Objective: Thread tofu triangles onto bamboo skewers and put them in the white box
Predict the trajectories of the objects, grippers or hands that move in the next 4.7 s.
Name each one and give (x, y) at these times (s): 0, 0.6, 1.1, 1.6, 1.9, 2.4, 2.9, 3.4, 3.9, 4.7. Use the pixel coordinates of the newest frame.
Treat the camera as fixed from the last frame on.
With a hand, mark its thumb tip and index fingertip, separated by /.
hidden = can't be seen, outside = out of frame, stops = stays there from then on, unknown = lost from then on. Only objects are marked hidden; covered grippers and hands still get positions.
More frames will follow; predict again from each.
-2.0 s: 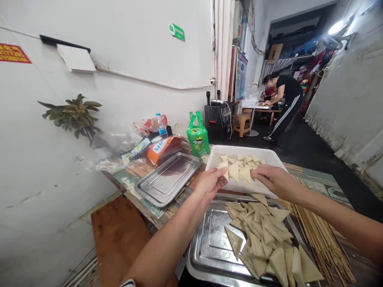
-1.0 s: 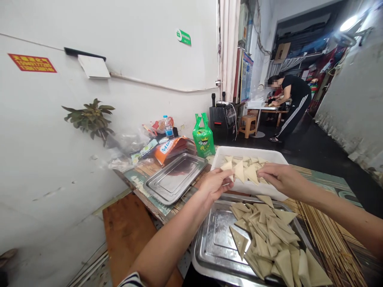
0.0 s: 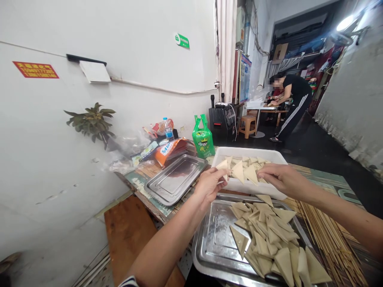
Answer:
bamboo skewer with tofu triangles: (242, 171) (240, 172) (240, 171) (245, 160) (240, 158) (242, 162) stops
tofu triangle: (223, 167) (220, 167) (221, 168) (232, 156) (229, 155) (229, 158) stops
bamboo skewer: hidden hidden hidden hidden hidden hidden hidden (332, 210) (332, 206) (275, 229)
tofu triangle: hidden hidden hidden hidden hidden (267, 201) (267, 201) (267, 200) (261, 199) (248, 197)
left hand: (229, 169)/(226, 170) (241, 170)/(237, 170) (242, 170)/(234, 167) (228, 180)/(224, 173) (226, 193)/(226, 187) (231, 216)/(231, 208) (239, 225)/(242, 219) (264, 199)/(258, 197) (270, 204)/(264, 198) (242, 196)/(239, 189)
right hand: (261, 174)/(261, 182) (257, 175)/(257, 183) (258, 174)/(259, 182) (253, 162)/(254, 161) (247, 159)/(246, 157) unknown

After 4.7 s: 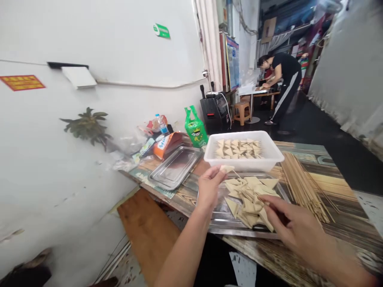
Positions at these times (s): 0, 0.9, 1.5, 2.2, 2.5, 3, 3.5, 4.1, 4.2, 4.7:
bamboo skewer: (250, 189) (235, 195) (236, 195) (236, 195) (237, 195) (237, 197) (237, 198) (244, 192) (247, 192) (253, 177)
tofu triangle: (227, 169) (209, 172) (209, 172) (212, 173) (213, 172) (215, 175) (219, 176) (246, 192) (253, 195) (258, 193)
left hand: (224, 170)/(222, 166) (208, 173)/(209, 171) (208, 171)/(208, 171) (210, 172)/(210, 170) (210, 171)/(212, 170) (214, 172)/(213, 173) (218, 173)/(216, 174) (243, 188)/(241, 191) (249, 191)/(247, 193) (227, 202)/(226, 192)
right hand: (265, 204)/(256, 195) (260, 223)/(248, 210) (261, 225)/(250, 210) (261, 224)/(248, 210) (260, 225)/(249, 211) (260, 226)/(247, 213) (260, 223)/(248, 212) (260, 212)/(252, 208) (259, 209)/(253, 209) (268, 199)/(265, 199)

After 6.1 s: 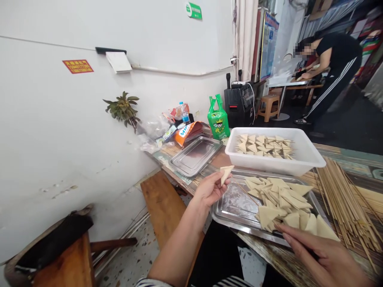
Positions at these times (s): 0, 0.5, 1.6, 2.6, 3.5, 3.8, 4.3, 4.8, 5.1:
bamboo skewer: (254, 203) (255, 202) (259, 203) (261, 197) (267, 197) (266, 196) (277, 178) (289, 181) (287, 181)
tofu triangle: (267, 215) (268, 215) (269, 215) (270, 210) (277, 205) (275, 205) (288, 192) (297, 191) (292, 189)
tofu triangle: (226, 173) (229, 173) (236, 175) (252, 186) (264, 191) (264, 190) (275, 176) (284, 174) (281, 174)
tofu triangle: hidden hidden hidden hidden hidden hidden (255, 192) (255, 192) (253, 181)
left hand: (224, 172)/(228, 171) (227, 172)/(230, 172) (233, 171)/(235, 171) (250, 180)/(251, 182) (271, 192)/(272, 189) (269, 189)/(268, 189) (259, 180)/(259, 175) (257, 180)/(255, 185) (259, 181)/(249, 184)
right hand: (286, 242)/(273, 226) (287, 242)/(273, 226) (287, 238)/(270, 225) (288, 231)/(275, 221) (290, 224)/(278, 214) (290, 225)/(277, 215) (304, 216)/(294, 207) (308, 211)/(291, 206) (309, 210)/(290, 207)

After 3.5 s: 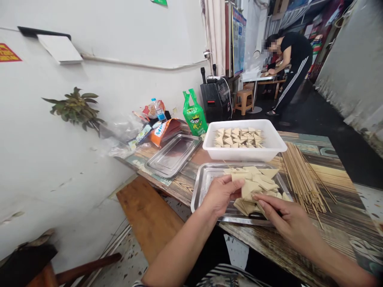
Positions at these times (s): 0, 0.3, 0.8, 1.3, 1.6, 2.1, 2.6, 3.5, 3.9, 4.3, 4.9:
bamboo skewer: (242, 185) (242, 184) (250, 166) (262, 167) (265, 167) (251, 175) (239, 183) (239, 189) stops
tofu triangle: (251, 191) (249, 191) (259, 178) (269, 175) (269, 174) (258, 184) (248, 192) (247, 197) stops
tofu triangle: (239, 180) (239, 179) (249, 165) (258, 161) (259, 161) (246, 171) (235, 180) (233, 185) stops
tofu triangle: hidden hidden (233, 182) (233, 182) (232, 172) (231, 158) (215, 156) (211, 161) (213, 162) (214, 162) (218, 163)
left hand: (244, 180)/(246, 177) (242, 177)/(242, 178) (234, 170)/(234, 166) (234, 171)/(233, 175) (237, 171)/(229, 176) (232, 160)/(232, 159) (211, 155)/(214, 154) (206, 156)/(215, 157) (209, 156)/(213, 155) (209, 156)/(214, 155) (214, 157)/(218, 156)
right hand: (262, 205)/(252, 198) (262, 206)/(252, 199) (272, 196)/(265, 190) (273, 192)/(261, 190) (274, 191)/(261, 190) unknown

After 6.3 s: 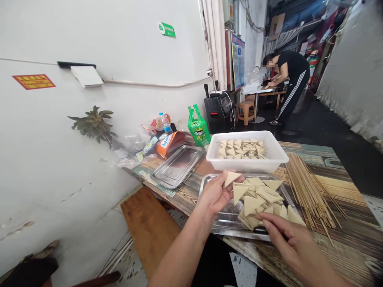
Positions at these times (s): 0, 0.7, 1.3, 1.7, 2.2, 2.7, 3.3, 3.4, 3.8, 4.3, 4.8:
bamboo skewer: (244, 196) (252, 140) (235, 141) (232, 156) stops
tofu triangle: (252, 205) (259, 145) (241, 142) (238, 155) stops
tofu triangle: (239, 192) (249, 139) (230, 141) (228, 156) stops
tofu triangle: (232, 178) (241, 132) (221, 140) (220, 156) stops
bamboo skewer: hidden hidden hidden hidden hidden hidden (329, 189) (330, 190) (323, 171) (242, 188) (238, 195)
tofu triangle: hidden hidden hidden hidden hidden (256, 181) (258, 181) (259, 182) (266, 184) (214, 171) (210, 172)
left hand: (226, 171)/(234, 172) (228, 199)/(228, 191) (227, 200)/(232, 197) (228, 200)/(232, 199) (224, 202)/(227, 198) (236, 203)/(239, 196) (272, 200)/(255, 190) (270, 202)/(258, 190) (271, 188)/(267, 185) (213, 168)/(218, 166) (206, 168)/(213, 166)
right hand: (265, 224)/(254, 217) (274, 150)/(275, 157) (251, 142)/(255, 148) (247, 154)/(253, 160) (302, 158)/(306, 161) unknown

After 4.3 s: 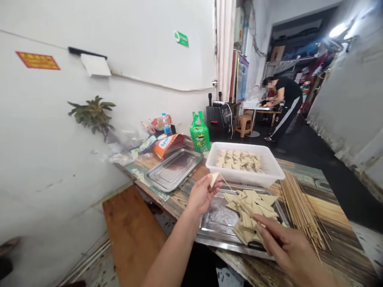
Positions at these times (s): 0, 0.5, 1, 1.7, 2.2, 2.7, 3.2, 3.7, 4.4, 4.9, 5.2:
bamboo skewer: (241, 199) (236, 206) (237, 207) (238, 208) (241, 208) (244, 207) (243, 208) (244, 208) (242, 211) (243, 212) (247, 211)
tofu triangle: (214, 179) (210, 179) (211, 179) (214, 180) (221, 183) (225, 182) (224, 181) (228, 183) (229, 185) (233, 189) (238, 191)
left hand: (213, 175)/(217, 175) (206, 175)/(213, 174) (208, 175)/(215, 175) (212, 175)/(219, 174) (218, 177)/(224, 177) (222, 178)/(223, 178) (221, 178)/(223, 177) (225, 180)/(228, 180) (225, 178)/(229, 179) (230, 181)/(233, 183) (235, 184)/(237, 185)
right hand: (260, 232)/(249, 218) (259, 243)/(247, 222) (262, 247)/(250, 223) (264, 249)/(251, 225) (258, 238)/(248, 218) (261, 235)/(249, 218) (260, 236)/(249, 220) (261, 236)/(249, 219) (256, 236)/(247, 222) (255, 234)/(247, 222) (257, 232)/(250, 223)

